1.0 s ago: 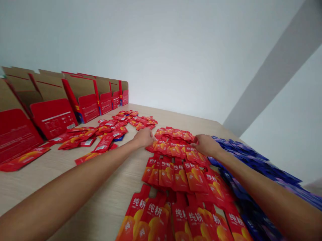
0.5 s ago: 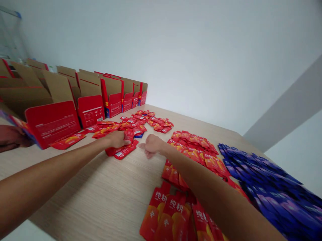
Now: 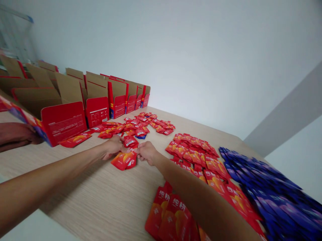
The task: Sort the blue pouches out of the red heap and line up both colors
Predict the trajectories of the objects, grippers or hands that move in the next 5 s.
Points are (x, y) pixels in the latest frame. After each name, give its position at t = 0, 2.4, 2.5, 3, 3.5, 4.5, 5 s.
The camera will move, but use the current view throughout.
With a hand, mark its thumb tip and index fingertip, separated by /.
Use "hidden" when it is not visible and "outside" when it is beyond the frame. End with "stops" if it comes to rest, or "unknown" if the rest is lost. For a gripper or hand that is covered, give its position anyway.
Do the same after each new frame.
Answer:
red pouch: (125, 159) (256, 204) (257, 204) (250, 203) (242, 197) stops
red pouch: hidden (200, 176) (206, 179) (203, 183) (200, 178) stops
left hand: (133, 154)/(126, 142) (194, 166)/(200, 161) (195, 167)/(201, 162) (206, 176)/(207, 176) (140, 123)/(139, 122) (145, 134)/(147, 126) unknown
right hand: (132, 147)/(134, 150) (245, 188)/(255, 191) (244, 188)/(254, 191) (240, 188)/(250, 190) (232, 178)/(233, 181) (185, 197)/(183, 195) (201, 208)/(195, 202)

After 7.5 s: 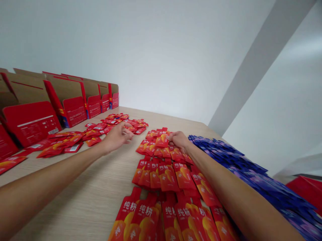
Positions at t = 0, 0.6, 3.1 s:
left hand: (134, 134)/(132, 128) (99, 133)/(95, 127) (139, 158)/(128, 148)
right hand: (162, 135)/(169, 140) (171, 141)/(172, 141) (201, 173)/(205, 172)

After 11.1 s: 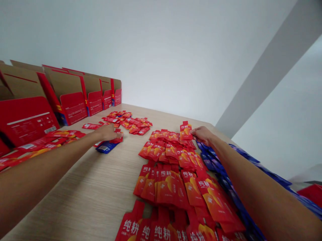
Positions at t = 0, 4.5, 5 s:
red pouch: (117, 138) hidden (173, 137)
left hand: (124, 136)/(115, 131) (166, 159)/(164, 159) (156, 139)/(154, 142)

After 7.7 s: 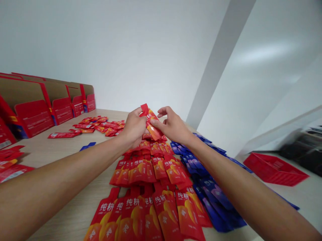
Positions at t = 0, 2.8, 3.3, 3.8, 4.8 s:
red pouch: hidden (25, 172) (28, 168) (25, 150) (149, 157)
left hand: (153, 120)/(152, 114) (39, 157)/(23, 157) (36, 173)/(35, 160) (12, 152)/(22, 146) (105, 150)/(104, 148)
right hand: (151, 121)/(157, 117) (135, 165)/(140, 172) (140, 157)/(143, 164) (151, 154)/(154, 160) (143, 150)/(156, 152)

